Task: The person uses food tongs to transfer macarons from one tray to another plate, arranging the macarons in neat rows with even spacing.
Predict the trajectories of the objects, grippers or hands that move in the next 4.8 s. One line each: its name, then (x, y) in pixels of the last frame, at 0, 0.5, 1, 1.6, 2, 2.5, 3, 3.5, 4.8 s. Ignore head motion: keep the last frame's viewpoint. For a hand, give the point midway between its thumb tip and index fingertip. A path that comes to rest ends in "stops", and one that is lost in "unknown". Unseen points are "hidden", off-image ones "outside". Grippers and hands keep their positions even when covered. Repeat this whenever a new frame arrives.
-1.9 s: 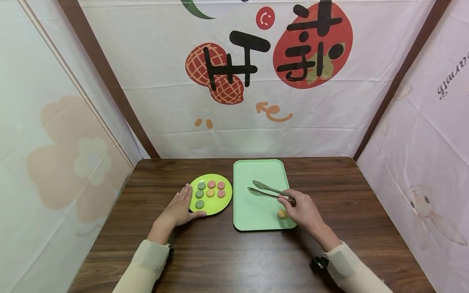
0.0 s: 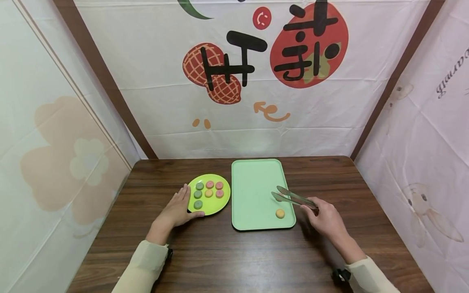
olive green food tongs: (295, 199) (296, 200) (297, 201) (297, 201) (294, 200) (288, 199) (280, 198) (273, 198) (256, 196)
pink macaron: (280, 198) (280, 198) (280, 195) (280, 195) (277, 194) (272, 194) (263, 194) (256, 194) (238, 194)
right hand: (293, 204) (295, 206) (295, 206) (295, 206) (292, 205) (287, 205) (279, 203) (272, 203) (254, 200)

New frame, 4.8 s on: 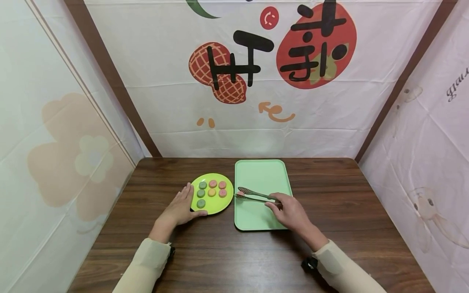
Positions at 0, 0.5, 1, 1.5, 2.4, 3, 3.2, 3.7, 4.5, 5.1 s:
olive green food tongs: (259, 196) (255, 196) (246, 196) (240, 199) (230, 201) (230, 202) (229, 202) (229, 202) (229, 201) (237, 199)
pink macaron: (241, 194) (236, 194) (228, 194) (221, 196) (213, 200) stops
right hand: (257, 201) (252, 200) (245, 201) (237, 202) (228, 203) (226, 204) (226, 204) (226, 205) (227, 204) (235, 203)

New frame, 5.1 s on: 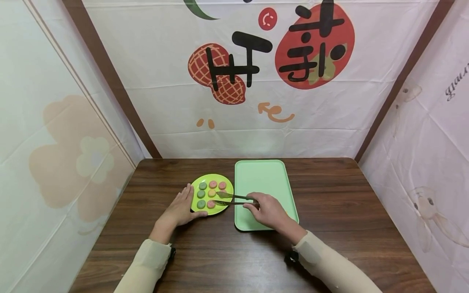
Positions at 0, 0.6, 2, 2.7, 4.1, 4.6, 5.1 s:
olive green food tongs: (237, 199) (246, 198) (270, 195) (282, 198) (301, 208) (304, 212) (304, 214)
right hand: (235, 203) (244, 201) (268, 199) (280, 202) (298, 210) (302, 215) (303, 219)

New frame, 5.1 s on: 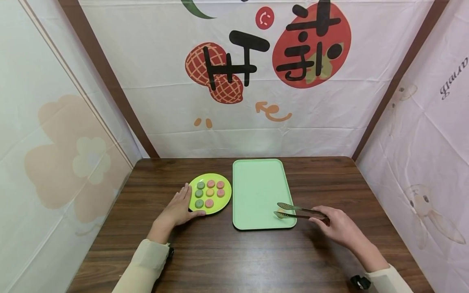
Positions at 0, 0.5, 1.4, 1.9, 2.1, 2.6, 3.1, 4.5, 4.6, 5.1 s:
olive green food tongs: (302, 212) (301, 213) (296, 212) (290, 210) (286, 209) (279, 207) (273, 204) (252, 199) (251, 199) (244, 200)
yellow macaron: (281, 213) (281, 212) (277, 210) (271, 207) (267, 206) (261, 204) (254, 202) (233, 198) (233, 198) (226, 199)
right hand: (300, 217) (298, 218) (295, 217) (289, 213) (286, 212) (278, 211) (272, 208) (251, 202) (250, 202) (243, 201)

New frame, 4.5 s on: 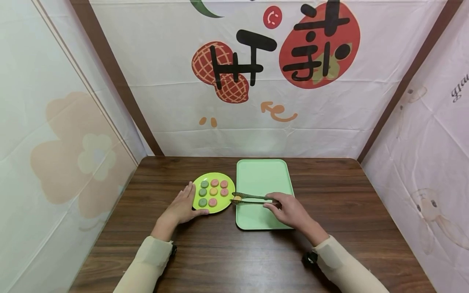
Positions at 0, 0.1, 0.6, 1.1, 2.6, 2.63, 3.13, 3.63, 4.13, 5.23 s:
olive green food tongs: (256, 199) (255, 199) (247, 200) (243, 198) (240, 198) (240, 198) (240, 198) (240, 197) (240, 197) (264, 194)
yellow macaron: (237, 198) (237, 198) (230, 199) (227, 198) (224, 199) stops
right hand: (255, 202) (254, 202) (247, 201) (242, 200) (237, 199) (237, 199) (237, 199) (237, 200) (238, 199) (263, 198)

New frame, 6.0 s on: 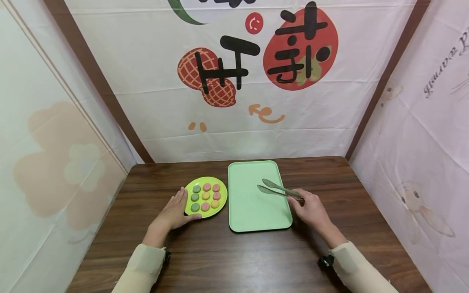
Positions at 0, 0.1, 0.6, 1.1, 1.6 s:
olive green food tongs: (281, 190) (284, 190) (299, 188) (306, 187) hidden
right hand: (278, 196) (282, 196) (296, 195) (303, 193) unknown

